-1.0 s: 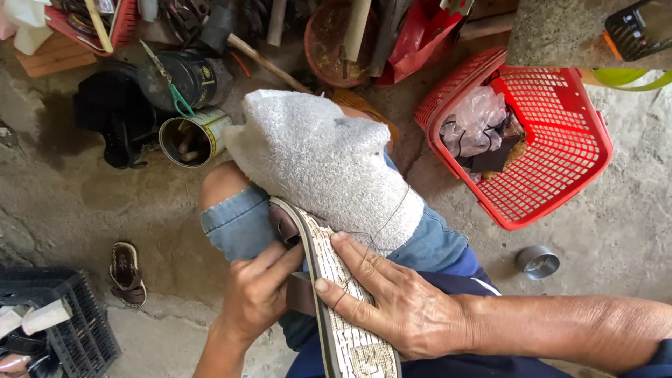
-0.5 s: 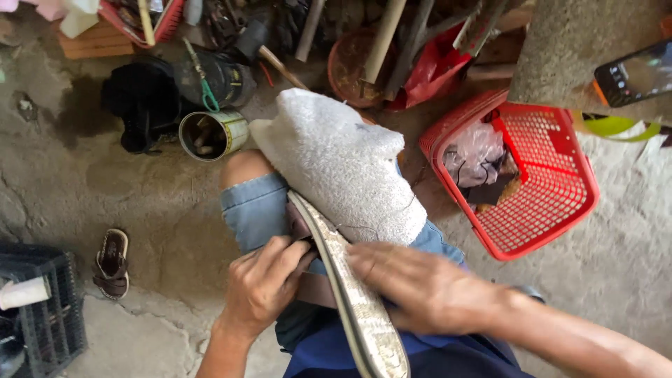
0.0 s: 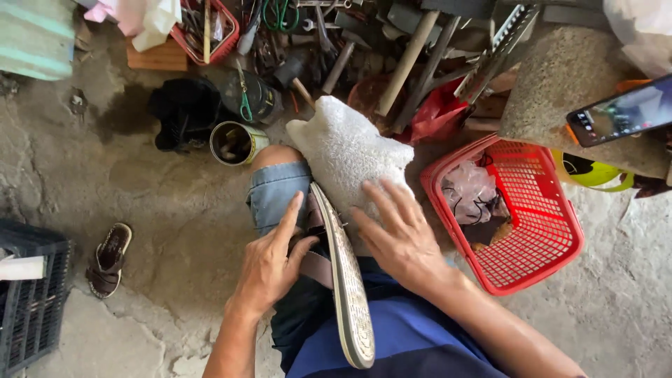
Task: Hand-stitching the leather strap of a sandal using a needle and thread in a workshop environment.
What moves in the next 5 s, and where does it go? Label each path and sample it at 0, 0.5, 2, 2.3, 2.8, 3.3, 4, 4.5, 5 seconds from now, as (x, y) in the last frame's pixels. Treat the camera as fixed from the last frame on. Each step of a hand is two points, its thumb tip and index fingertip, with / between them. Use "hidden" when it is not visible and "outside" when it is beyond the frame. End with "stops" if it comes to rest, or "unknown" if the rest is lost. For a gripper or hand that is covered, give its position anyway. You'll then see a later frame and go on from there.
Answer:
brown leather sandal with cream sole: (340, 273) (340, 266) (338, 238) (336, 242) (346, 245) (343, 259) (342, 252) (352, 245) (354, 243)
metal stitching needle: hidden hidden hidden hidden (286, 248) (296, 241) (291, 252) (306, 240) (321, 228)
left hand: (314, 241)/(297, 195) (314, 238)/(305, 204) (338, 226)/(297, 189) (290, 262)/(251, 260) (299, 243)/(282, 254) (306, 243)/(289, 254) (311, 240)/(318, 239) (320, 231)/(322, 215) (313, 228)/(315, 211)
right hand: (363, 228)/(354, 210) (366, 247)/(361, 241) (359, 204)/(315, 189) (354, 215)/(313, 196) (384, 255)/(384, 268) (305, 235)/(301, 224) (322, 230)/(319, 225) (348, 231)/(349, 226) (370, 235)/(362, 231)

